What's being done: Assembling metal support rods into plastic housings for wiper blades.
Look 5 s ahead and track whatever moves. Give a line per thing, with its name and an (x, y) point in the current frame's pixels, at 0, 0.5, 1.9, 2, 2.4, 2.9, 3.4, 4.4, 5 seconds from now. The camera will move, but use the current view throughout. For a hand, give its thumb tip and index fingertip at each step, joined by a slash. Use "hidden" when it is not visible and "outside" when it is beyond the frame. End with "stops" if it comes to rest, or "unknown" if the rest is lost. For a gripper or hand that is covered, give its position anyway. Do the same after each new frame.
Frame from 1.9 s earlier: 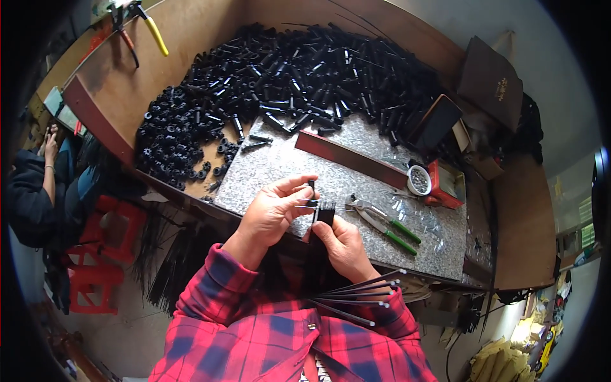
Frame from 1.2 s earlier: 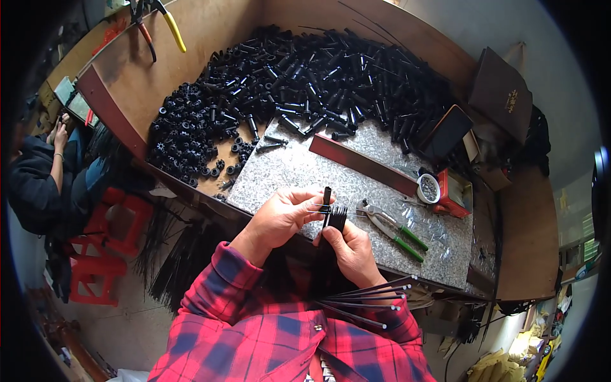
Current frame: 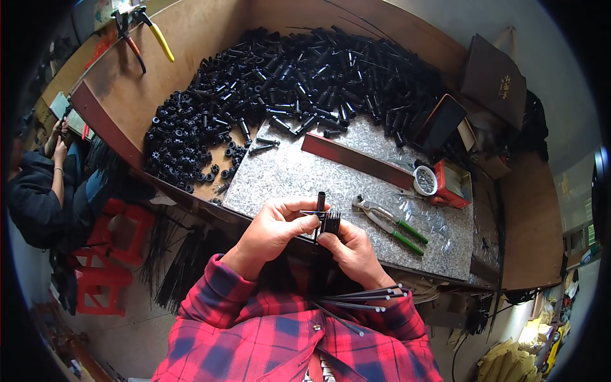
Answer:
left hand: (316, 220)/(325, 206) (320, 228)/(326, 209) (303, 217)/(319, 210) (302, 216)/(319, 210) (299, 216)/(316, 209) (297, 216)/(317, 211) (294, 212)/(315, 208) (299, 214)/(319, 209) (301, 214)/(322, 208)
right hand: (318, 236)/(315, 231) (318, 239)/(312, 232) (316, 238)/(315, 243) (317, 237)/(316, 243) (318, 234)/(314, 237) (314, 235)/(307, 230) (312, 237)/(303, 229) (319, 233)/(312, 235) (315, 233)/(309, 235)

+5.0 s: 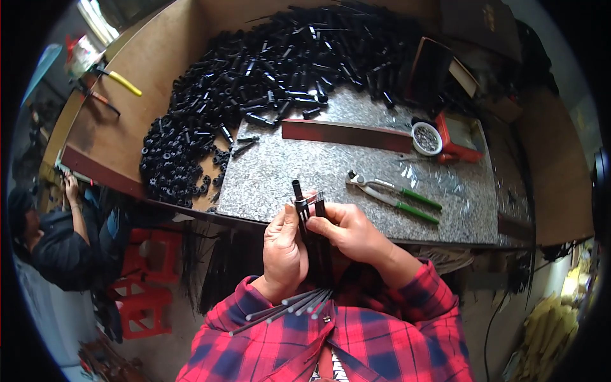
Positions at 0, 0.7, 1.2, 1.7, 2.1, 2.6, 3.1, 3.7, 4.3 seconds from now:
bundle of black metal rods wired to a hub: (309, 222) (317, 217) (314, 214) (325, 218) (331, 224) (327, 224) (327, 218) (330, 222) (335, 224)
black plastic tubular housing: hidden hidden hidden (339, 148) (329, 180) (325, 173) (320, 175) (329, 173) (337, 175)
left hand: (285, 207)/(308, 195) (300, 200)/(325, 187) (300, 196)/(328, 184) (312, 203)/(338, 187) (317, 205)/(346, 195) (318, 208)/(346, 204) (318, 204)/(344, 196) (316, 198)/(347, 202) (322, 202)/(348, 208)
right hand: (306, 223)/(303, 225) (355, 142)/(360, 142) (317, 104)/(317, 95) (346, 155)/(333, 136) (332, 180)/(324, 168) (330, 184)/(310, 153) (323, 182)/(301, 156) (335, 187)/(318, 138) (341, 213)/(335, 186)

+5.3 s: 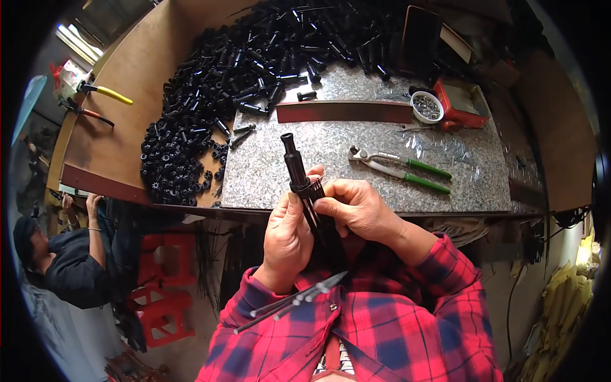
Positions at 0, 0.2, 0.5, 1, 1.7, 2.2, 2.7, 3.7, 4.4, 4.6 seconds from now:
bundle of black metal rods wired to a hub: (316, 210) (315, 210) (313, 210) (305, 214) (288, 212) (234, 196) (205, 205) (208, 203) (192, 207) (192, 214)
black plastic tubular housing: (295, 162) (295, 163) (292, 164) (287, 173) (273, 175) (226, 164) (212, 189) (205, 186) (199, 203) (198, 212)
left hand: (289, 193)/(314, 173) (287, 194)/(311, 172) (288, 196)/(314, 174) (289, 191)/(315, 171) (287, 194)/(310, 168) (223, 205)/(235, 178) (229, 205)/(216, 194) (235, 205)/(203, 179) (225, 204)/(209, 196) (228, 207)/(212, 202)
right hand: (315, 204)/(320, 211) (315, 208)/(321, 213) (315, 203)/(309, 208) (312, 208)/(303, 211) (303, 212)/(312, 221) (252, 201)/(258, 196) (239, 217)/(255, 210) (232, 204)/(249, 205) (235, 216)/(242, 214) (235, 219)/(239, 214)

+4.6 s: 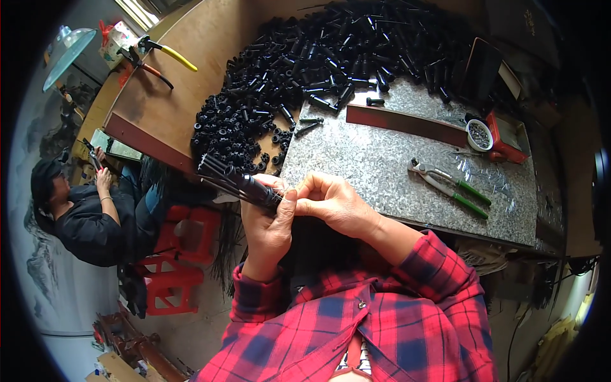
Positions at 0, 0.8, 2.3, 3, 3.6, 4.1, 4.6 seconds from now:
bundle of black metal rods wired to a hub: (251, 191) (250, 202) (250, 209) (291, 206) (289, 208) (315, 209) (307, 205)
black plastic tubular housing: (258, 191) (252, 198) (251, 205) (294, 202) (292, 209) (317, 208) (311, 204)
green-handled pincers: (451, 187) (451, 187) (451, 187) (451, 187) (450, 182) (416, 200) (405, 202)
left hand: (294, 192)/(278, 184) (293, 200)/(274, 196) (292, 206)/(273, 201) (334, 204)/(319, 199) (337, 204)/(324, 204) (362, 220)/(342, 197) (360, 241)/(328, 182)
right hand: (294, 205)/(298, 201) (289, 212)/(284, 210) (289, 219)/(284, 218) (479, 193)/(483, 175) (457, 204)/(470, 198) (432, 223)/(451, 221) (425, 205)/(439, 188)

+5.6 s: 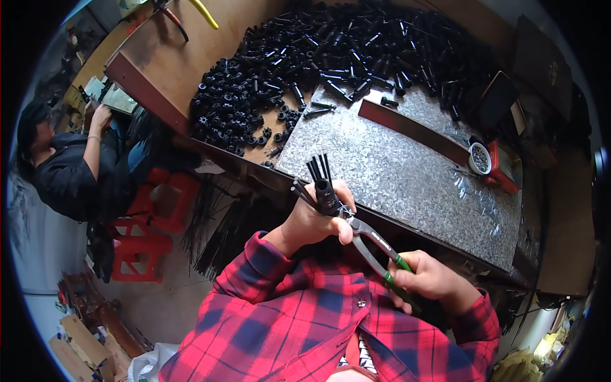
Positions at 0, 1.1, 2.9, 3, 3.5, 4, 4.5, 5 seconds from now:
bundle of black metal rods wired to a hub: (323, 197) (327, 195) (304, 186) (302, 184) (306, 187) (328, 191) (319, 204) (323, 221)
black plastic tubular housing: (326, 196) (331, 196) (313, 192) (310, 188) (312, 193) (333, 197) (325, 205) (331, 223)
green-handled pincers: (379, 251) (390, 237) (398, 233) (406, 230) (431, 211) (425, 215) (402, 232) (391, 266)
left hand: (347, 248)/(349, 206) (355, 250)/(354, 183) (314, 220)/(337, 192) (311, 218)/(335, 190) (327, 234)/(333, 200) (371, 238)/(342, 205) (347, 251)/(339, 202) (355, 265)/(365, 226)
right hand: (392, 281)/(389, 280) (404, 264)/(394, 255) (406, 265)/(426, 243) (408, 264)/(430, 241) (443, 229)/(465, 223) (444, 217)/(460, 206) (429, 243)/(450, 246) (403, 319)/(405, 281)

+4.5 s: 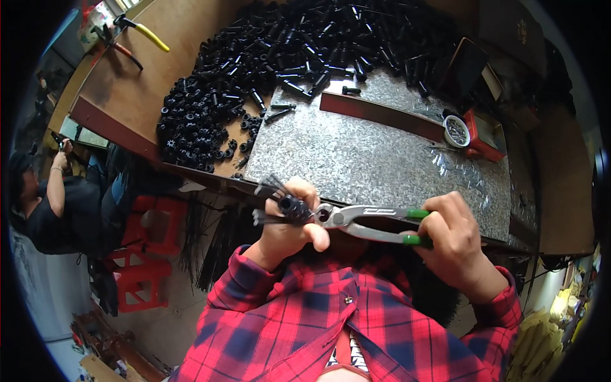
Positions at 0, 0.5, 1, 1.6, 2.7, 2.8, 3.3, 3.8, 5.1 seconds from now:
bundle of black metal rods wired to a hub: (288, 208) (296, 225) (310, 210) (321, 210) (283, 211) (284, 211) (294, 209) (302, 213) (310, 207)
black plastic tubular housing: (294, 208) (304, 225) (314, 213) (328, 209) (290, 211) (291, 211) (300, 213) (307, 216) (317, 208)
green-handled pincers: (378, 223) (374, 259) (377, 247) (376, 234) (451, 111) (446, 118) (438, 119) (441, 106) (387, 187)
left hand: (323, 252)/(310, 203) (336, 264)/(339, 223) (340, 254)/(344, 220) (347, 259)/(346, 211) (328, 242)/(319, 193) (329, 241)/(319, 191) (335, 235)/(324, 196) (342, 241)/(335, 195) (355, 240)/(325, 163)
right hand: (411, 229)/(433, 230) (397, 310)/(393, 271) (399, 288)/(397, 257) (407, 254)/(385, 227) (463, 128)/(468, 127) (455, 129)/(461, 126) (451, 133)/(457, 128) (454, 129)/(459, 124) (337, 214)/(335, 207)

